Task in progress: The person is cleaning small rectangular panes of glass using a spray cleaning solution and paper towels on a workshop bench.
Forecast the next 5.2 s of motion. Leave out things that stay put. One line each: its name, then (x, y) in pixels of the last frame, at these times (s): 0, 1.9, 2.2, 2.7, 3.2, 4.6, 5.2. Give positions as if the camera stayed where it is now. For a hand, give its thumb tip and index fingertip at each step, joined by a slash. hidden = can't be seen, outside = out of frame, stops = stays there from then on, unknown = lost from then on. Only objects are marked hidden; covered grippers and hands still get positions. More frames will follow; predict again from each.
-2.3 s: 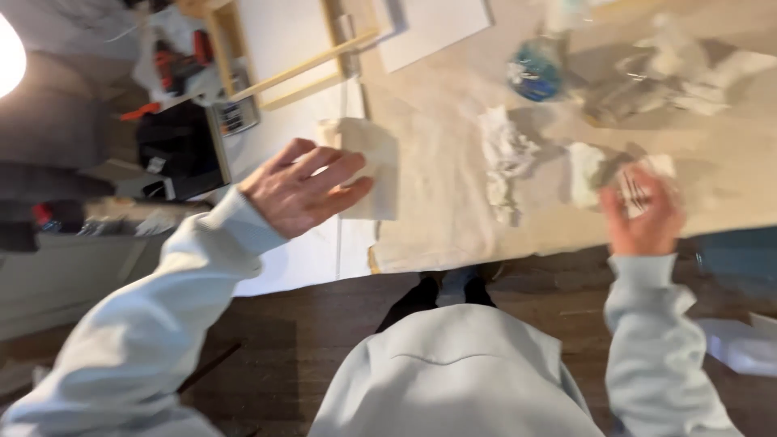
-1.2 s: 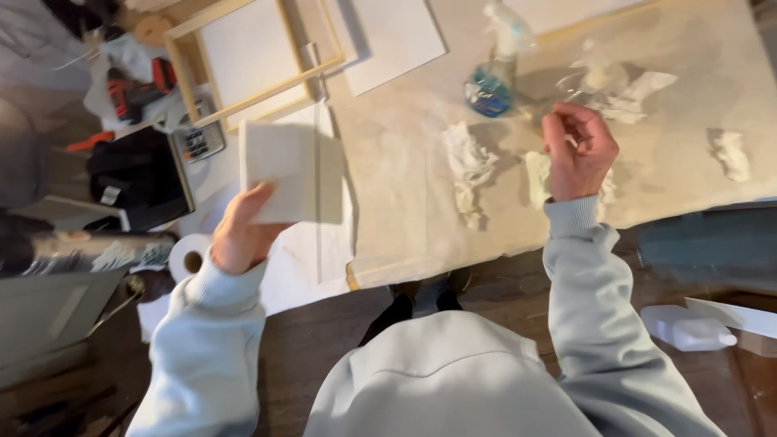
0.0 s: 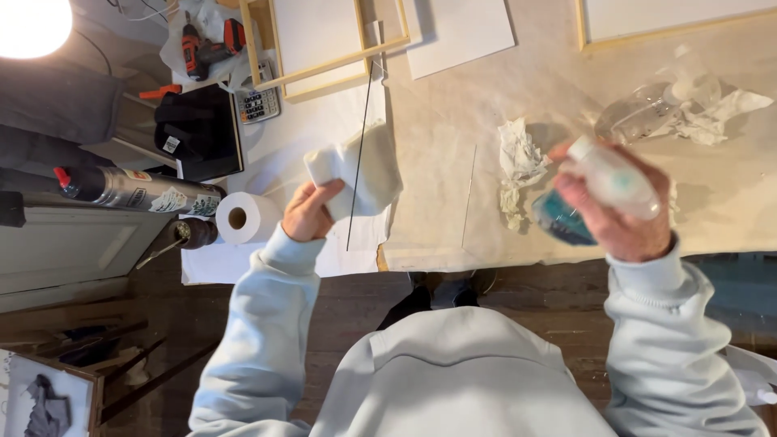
clear glass pane: (419, 176) (414, 184) (410, 176) (384, 150) (389, 141) (394, 152) (399, 157)
folded white paper towel: (357, 174) (348, 181) (349, 174) (335, 153) (342, 146) (347, 158) (346, 162)
blue cleaner spray bottle: (589, 200) (642, 271) (594, 101) (558, 77) (558, 77) (558, 77) hidden
pale green paper wad: (600, 189) (600, 189) (600, 189) (600, 189) (593, 167) (399, 101) (486, 158)
left hand: (334, 187)/(344, 171) (310, 195)/(332, 165) (307, 182)/(333, 152) (297, 157)/(332, 134) (303, 144)/(337, 131) (311, 165)/(339, 150) (309, 169)/(338, 152)
right hand: (554, 182)/(566, 148) (624, 253)/(627, 238) (583, 68)/(615, 48) (588, 77)/(606, 59) (595, 177)/(596, 159) (400, 109)/(402, 89) (484, 162)/(494, 149)

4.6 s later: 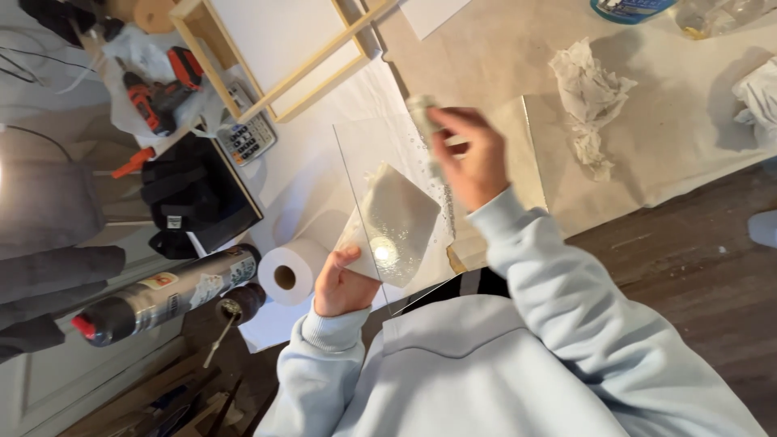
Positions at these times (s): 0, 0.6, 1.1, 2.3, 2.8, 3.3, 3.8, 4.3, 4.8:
clear glass pane: (447, 194) (452, 197) (453, 194) (466, 186) (460, 190) (467, 188) (454, 200) stops
folded white paper towel: (392, 225) (390, 227) (386, 230) (406, 204) (402, 210) (412, 211) (396, 225) (384, 226) (389, 232)
pale green paper wad: (424, 121) (535, 138) (410, 178) (396, 257) (558, 202) (500, 243) (548, 191) (312, 310) (536, 148)
left hand: (353, 252)/(378, 219) (350, 254)/(374, 218) (347, 254)/(373, 221) (357, 228)/(386, 226) (366, 239)/(387, 208) (367, 233)/(393, 221) (356, 250)/(376, 232) (347, 256)/(369, 221) (347, 259)/(369, 222)
right hand: (434, 136)/(428, 109) (539, 147)/(546, 127) (424, 202)/(415, 182) (421, 279)/(407, 260) (563, 210)/(569, 195) (500, 253)/(496, 239) (550, 196)/(547, 180) (350, 311)/(340, 305) (530, 152)/(530, 134)

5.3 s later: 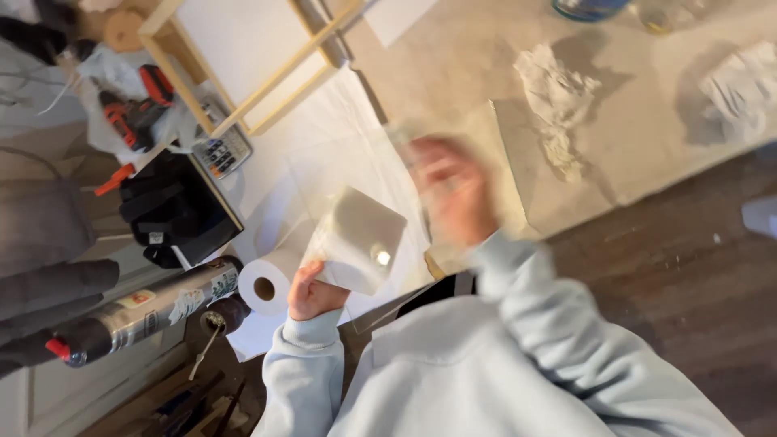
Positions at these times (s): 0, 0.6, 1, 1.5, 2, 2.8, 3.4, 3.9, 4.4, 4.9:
clear glass pane: (419, 206) (423, 200) (416, 192) (417, 200) (438, 202) (412, 263) (390, 240) (418, 192) (368, 273) (446, 229)
folded white paper towel: (357, 239) (355, 258) (361, 228) (369, 229) (394, 237) (396, 292) (391, 272) (431, 228) (351, 301) (399, 266)
pale green paper wad: (407, 146) (312, 153) (487, 169) (647, 120) (645, 127) stops
left hand: (316, 269)/(336, 232) (327, 261)/(346, 237) (322, 255)/(343, 219) (330, 258)/(350, 219) (358, 260)/(391, 239) (328, 252)/(399, 245) (333, 335)/(374, 311) (404, 346)/(425, 344) (357, 347)/(331, 291) (373, 296)/(373, 251)
right hand: (417, 189)/(428, 177) (325, 171)/(312, 149) (515, 175)/(499, 148) (606, 155)/(623, 122) (398, 321)/(403, 275) (410, 297)/(401, 273) (418, 281)/(420, 247) (458, 251)/(454, 190) (368, 297)/(367, 265) (554, 207)/(569, 192)

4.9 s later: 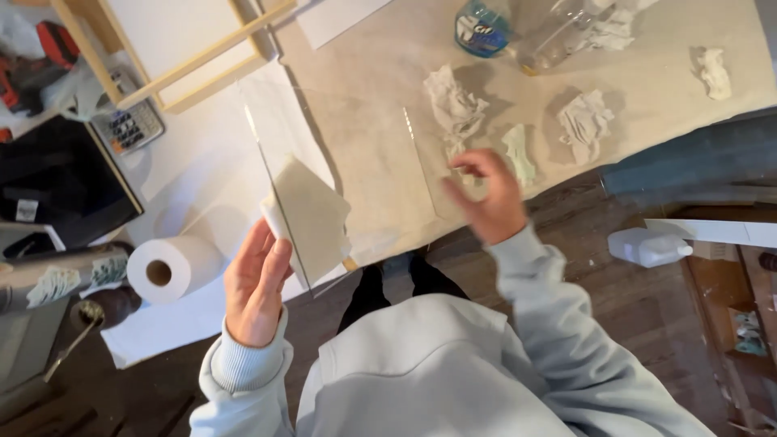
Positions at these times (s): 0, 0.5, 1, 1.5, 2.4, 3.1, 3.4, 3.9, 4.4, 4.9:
clear glass pane: (352, 188) (376, 168) (353, 173) (327, 167) (338, 161) (350, 161) (341, 163) (358, 165) (343, 162) (349, 170)
folded white paper towel: (307, 221) (322, 198) (301, 188) (279, 186) (277, 187) (295, 174) (283, 187) (280, 197) (284, 190) (274, 210)
crumpled white paper towel: (454, 102) (441, 89) (435, 103) (455, 99) (415, 108) (113, 156) (423, 99) (271, 111) (426, 108) (260, 122)
left hand: (279, 246)/(282, 208) (278, 217)/(290, 196) (253, 198)/(264, 179) (229, 192)/(249, 174) (228, 195)/(245, 177) (233, 195)/(243, 173) (229, 191)/(258, 173) (233, 196)/(262, 177) (226, 198)/(257, 179) (226, 206)/(257, 190)
right hand: (444, 176)/(455, 164) (457, 105)/(453, 80) (452, 93)/(451, 75) (452, 106)/(449, 83) (411, 113)/(408, 95) (169, 151)/(158, 119) (412, 98)/(412, 83) (277, 119)/(271, 98) (419, 111)/(420, 95) (271, 131)/(261, 112)

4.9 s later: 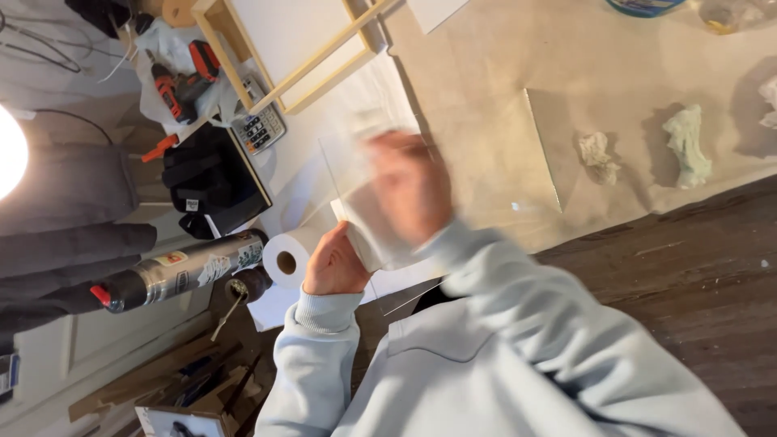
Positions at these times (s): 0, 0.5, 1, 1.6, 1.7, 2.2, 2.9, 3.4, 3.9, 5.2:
folded white paper towel: (374, 231) (377, 216) (378, 210) (389, 201) (383, 209) (380, 222) (384, 215) (380, 216) (385, 209) (382, 215)
crumpled white paper towel: (362, 131) (553, 125) (537, 125) (307, 212) (284, 241) (496, 171) (537, 171) (541, 182) (325, 315) (448, 246)
right hand: (374, 164)/(366, 148) (551, 141)/(557, 126) (516, 140)/(533, 128) (345, 233)/(327, 222) (338, 257)/(316, 241) (495, 185)/(487, 181) (535, 192)/(529, 182) (531, 204)/(528, 206) (372, 329)/(353, 311) (466, 277)/(455, 268)

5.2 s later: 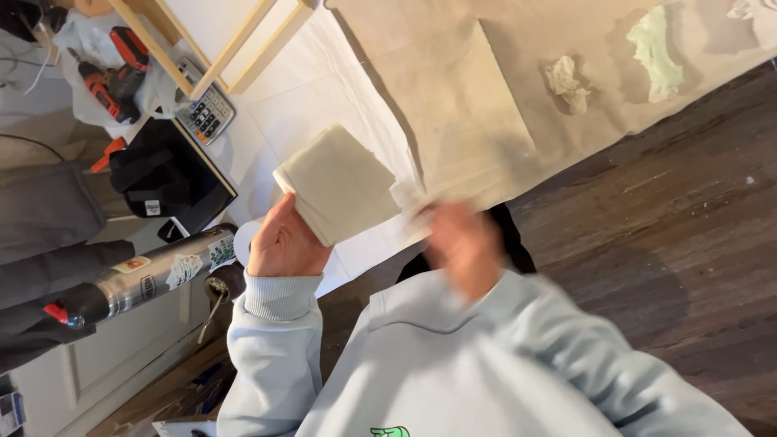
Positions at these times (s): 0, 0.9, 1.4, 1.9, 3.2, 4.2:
clear glass pane: (403, 148) (383, 172) (387, 175) (395, 145) (396, 142) (416, 152)
folded white paper towel: (339, 185) (320, 203) (326, 206) (334, 186) (354, 163) (349, 192)
crumpled white paper towel: (410, 204) (306, 273) outside stops
large crumpled white paper towel: (754, 12) (754, 12) outside (517, 28) (215, 120) (482, 136)
left hand: (284, 199)/(306, 170) (279, 220)/(301, 195) (280, 225)/(305, 198) (287, 204)/(311, 181) (287, 209)/(304, 180) (296, 209)/(320, 176)
right hand: (435, 233)/(423, 226) (361, 278)/(337, 258) (682, 14)/outside (544, 51)/(550, 21) (311, 175)/(300, 151) (483, 167)/(476, 145)

